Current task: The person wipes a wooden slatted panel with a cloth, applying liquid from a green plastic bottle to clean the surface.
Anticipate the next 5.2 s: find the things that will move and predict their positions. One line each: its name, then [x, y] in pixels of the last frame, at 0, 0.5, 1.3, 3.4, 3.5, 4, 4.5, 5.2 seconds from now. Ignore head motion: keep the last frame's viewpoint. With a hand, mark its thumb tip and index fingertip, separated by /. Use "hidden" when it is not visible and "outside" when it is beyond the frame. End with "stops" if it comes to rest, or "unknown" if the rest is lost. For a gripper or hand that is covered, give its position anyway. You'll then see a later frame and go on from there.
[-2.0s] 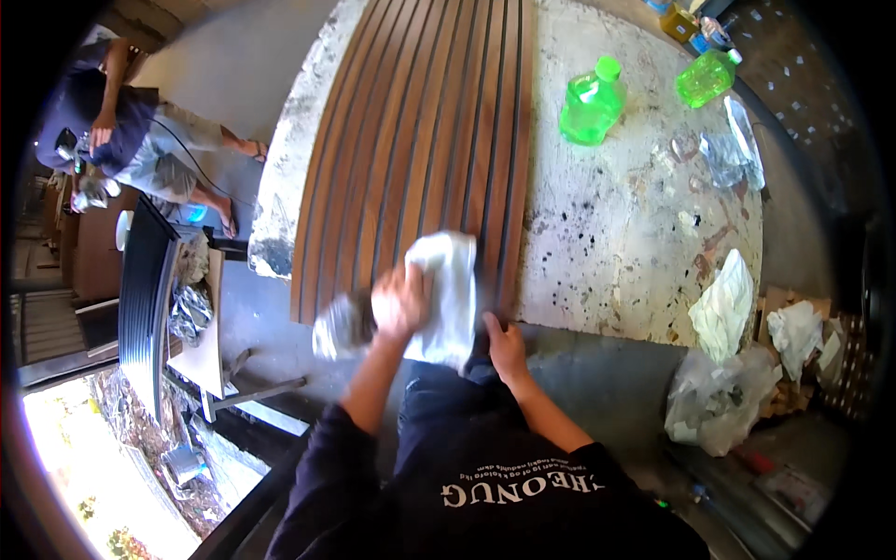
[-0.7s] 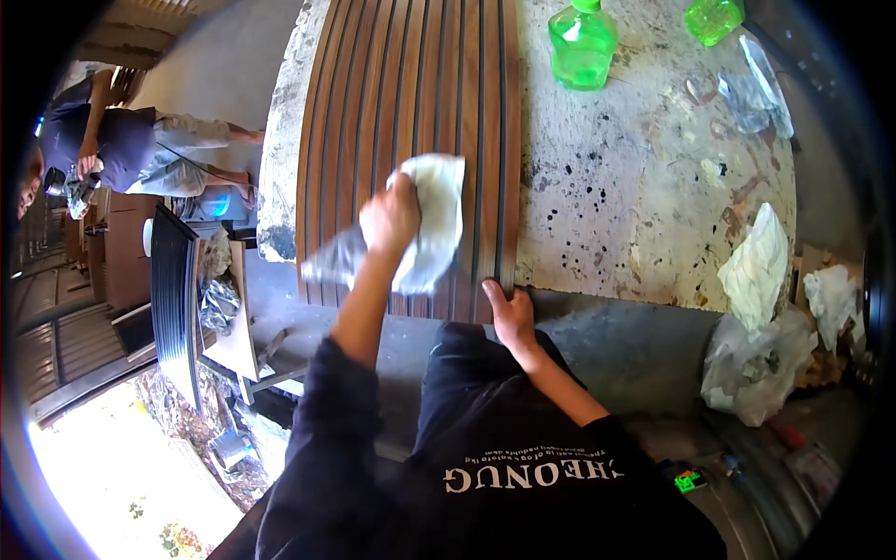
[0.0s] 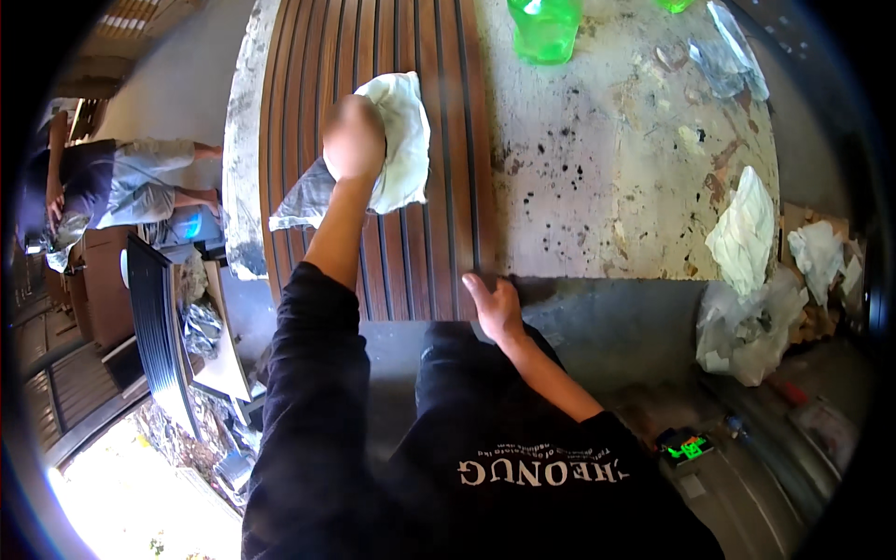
stained white cloth: [382, 151] [373, 389] [313, 343] [314, 113] [323, 60] [314, 149] [347, 119] [380, 135]
left hand: [369, 109]/[359, 107] [369, 375]/[362, 368] [284, 343]/[286, 341] [309, 90]/[304, 83] [315, 35]/[315, 33] [320, 206]/[319, 184] [346, 108]/[330, 105] [374, 124]/[365, 116]
right hand: [465, 277]/[473, 293] [461, 261]/[464, 264] [512, 247]/[515, 243] [382, 134]/[414, 89] [392, 138]/[421, 89] [384, 126]/[413, 81] [389, 123]/[413, 80] [403, 111]/[422, 72]

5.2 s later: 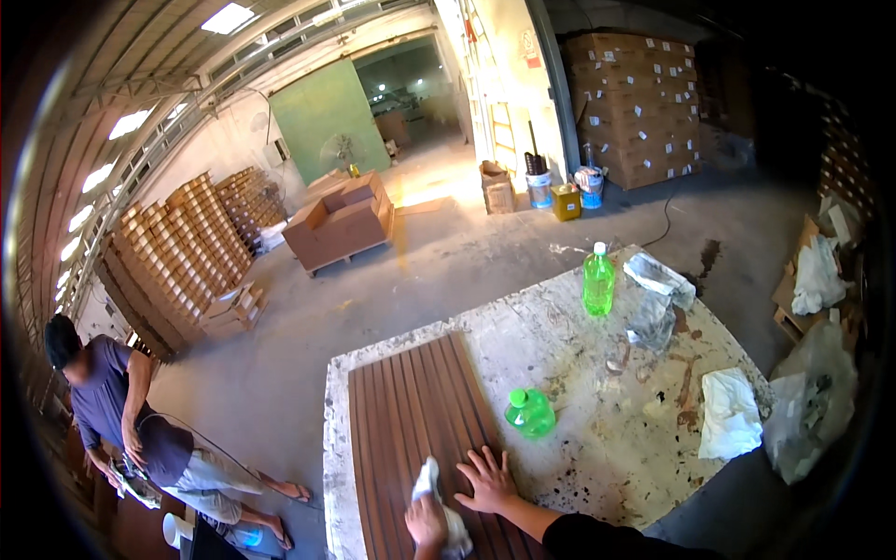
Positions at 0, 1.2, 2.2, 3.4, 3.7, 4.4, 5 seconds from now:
stained white cloth: [442, 510] [438, 491] [477, 538] [479, 496] outside outside outside
left hand: [435, 503]/[428, 498] [426, 460]/[416, 458] [475, 532]/[473, 526] [481, 502]/[474, 501] outside outside outside
right hand: [456, 494]/[460, 465] [490, 475]/[487, 451] [499, 471]/[498, 445] [490, 523]/[493, 485] [516, 559]/[509, 514] [521, 554]/[519, 507] [564, 492]/[581, 449]

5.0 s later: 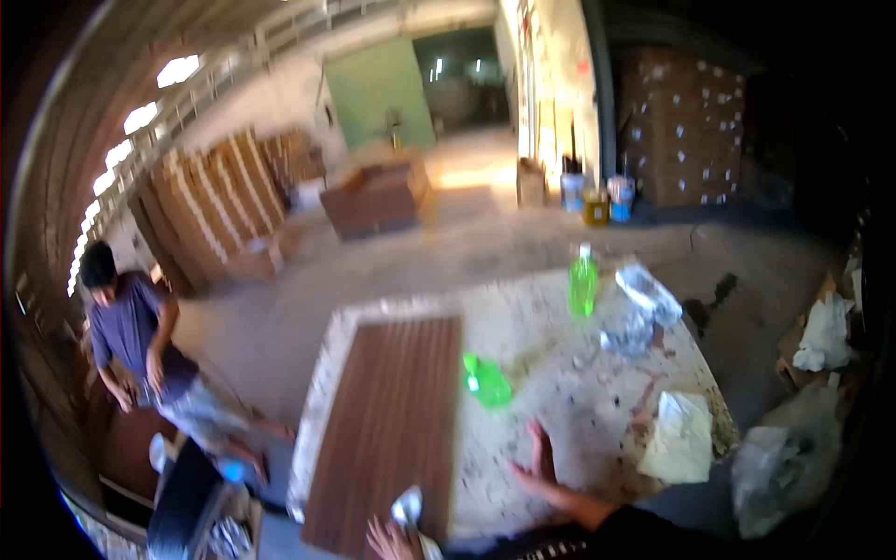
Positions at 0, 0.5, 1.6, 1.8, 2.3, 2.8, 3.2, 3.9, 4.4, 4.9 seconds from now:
stained white cloth: [410, 518] [419, 503] [388, 414] [388, 418] [402, 428] [396, 426] [420, 427] [393, 434] [391, 443] [382, 440]
green plastic bottle with green cap: [487, 381] [487, 381] [493, 383] [497, 390] [493, 393] [517, 371] stops
left hand: [406, 526]/[389, 517] [433, 512]/[413, 492] [365, 414]/[375, 400] [364, 408]/[372, 393] [379, 417]/[393, 400] [399, 419]/[389, 403] [388, 435]/[383, 423] [377, 456]/[357, 433] [364, 449]/[363, 441] [350, 452]/[348, 436]
right hand: [506, 463]/[531, 427] [495, 407]/[522, 352] [499, 401]/[505, 366] [503, 411]/[504, 374] [503, 416]/[504, 378] [522, 392]/[540, 355] [541, 413]/[560, 388] [414, 423]/[414, 420] [419, 444]/[403, 429] [373, 430]/[374, 426]

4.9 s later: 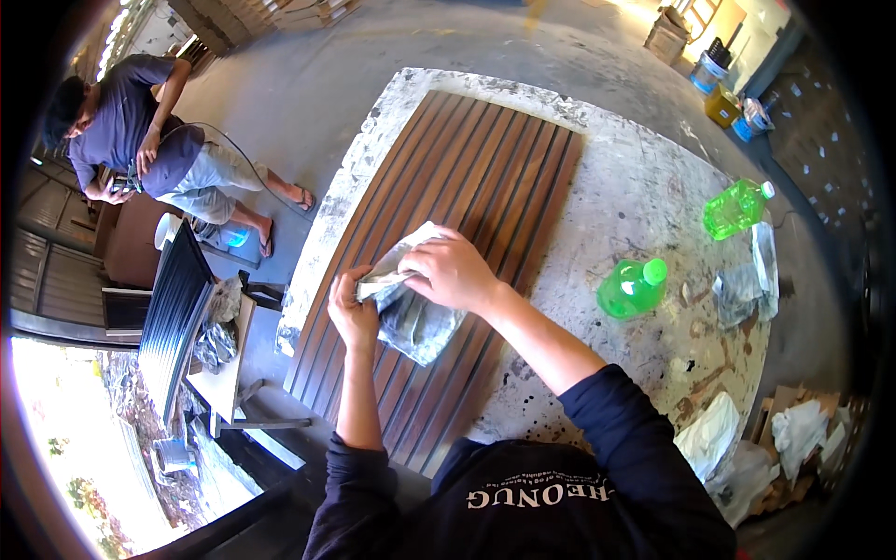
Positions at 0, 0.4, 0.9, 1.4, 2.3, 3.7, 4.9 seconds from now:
stained white cloth: [416, 297] [418, 306] [421, 303] [430, 333] [423, 269] [504, 265] [505, 261]
green plastic bottle with green cap: [631, 288] [631, 288] [631, 288] [631, 288] [629, 286] [571, 290] [583, 300]
left hand: [365, 299]/[369, 276] [405, 355]/[400, 340] [430, 323]/[398, 291] [399, 315]/[412, 305] [405, 256]/[408, 249] [480, 243]/[493, 241] [467, 222]/[497, 228]
right hand: [407, 281]/[410, 274] [452, 312]/[446, 303] [432, 280]/[444, 232] [458, 289]/[462, 275] [607, 301]/[655, 268] [566, 309]/[582, 262] [577, 317]/[596, 273]

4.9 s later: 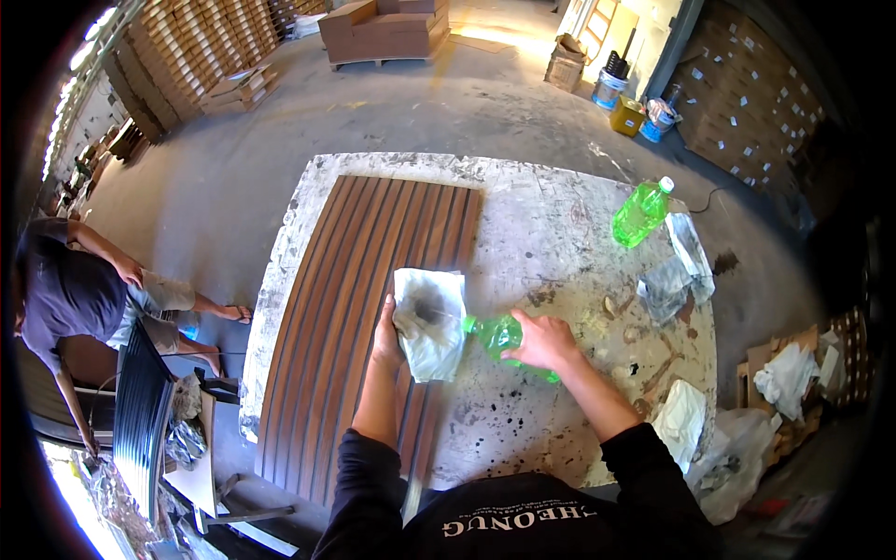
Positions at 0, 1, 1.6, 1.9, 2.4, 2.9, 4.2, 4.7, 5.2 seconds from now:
stained white cloth: [430, 323] [405, 338] [405, 375] [441, 240] [403, 366] [432, 205] [434, 209] [391, 511] [408, 364]
green plastic bottle with green cap: [508, 342] [539, 277] [534, 282] [552, 299] [536, 283] [531, 289] [540, 293] [540, 270] [540, 278]
left hand: [388, 295]/[417, 295] [420, 346]/[423, 328] [423, 378]/[429, 351] [459, 249]/[463, 233] [421, 376]/[427, 351] [456, 205]/[452, 199] [458, 212]/[459, 196] [412, 516]/[405, 498] [425, 373]/[428, 345]
right hand: [506, 358]/[515, 315] [525, 296]/[558, 268] [522, 304]/[551, 278] [530, 323]/[555, 301] [521, 309]/[551, 280] [514, 315]/[543, 285] [520, 320]/[549, 291] [524, 292]/[552, 268] [523, 303]/[552, 278]

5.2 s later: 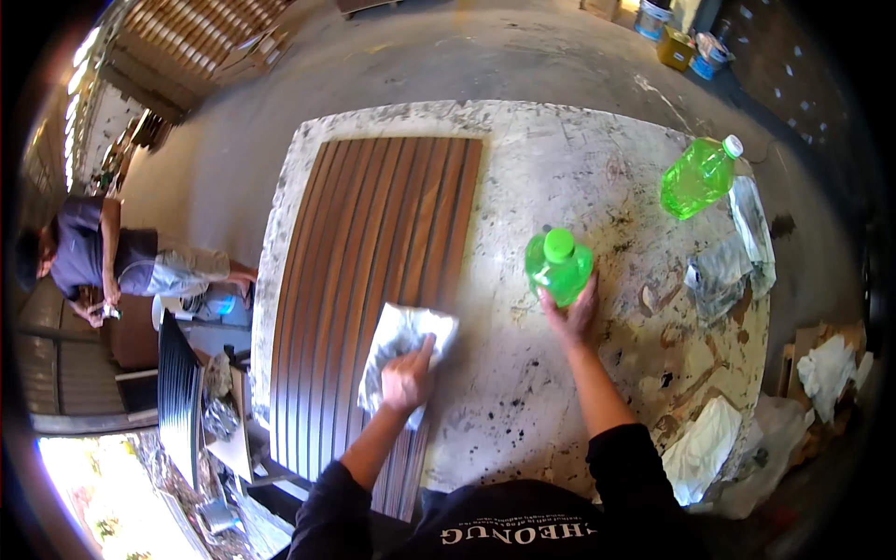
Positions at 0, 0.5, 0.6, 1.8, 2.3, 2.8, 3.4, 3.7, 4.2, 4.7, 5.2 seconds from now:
stained white cloth: [406, 357] [433, 189] [423, 268] [402, 389] [440, 190] [425, 275] [409, 380] [413, 381] [420, 381] [393, 354] hidden
left hand: [426, 366]/[428, 335] [467, 182]/[460, 160] [446, 273]/[452, 237] [422, 392]/[424, 367] [469, 183]/[462, 167] [440, 370]/[423, 346] [442, 365]/[425, 340] [441, 362]/[426, 337] [444, 359]/[431, 334] [446, 346]/[435, 321] [444, 345]/[436, 320]
right hand: [539, 290]/[581, 256] [536, 297]/[575, 260] [544, 287]/[579, 254] [537, 288]/[577, 256] [531, 296]/[570, 260] [532, 292]/[592, 274] [433, 339]/[440, 299] [430, 346]/[445, 298] [449, 332]/[444, 297] [380, 376]/[389, 322] outside

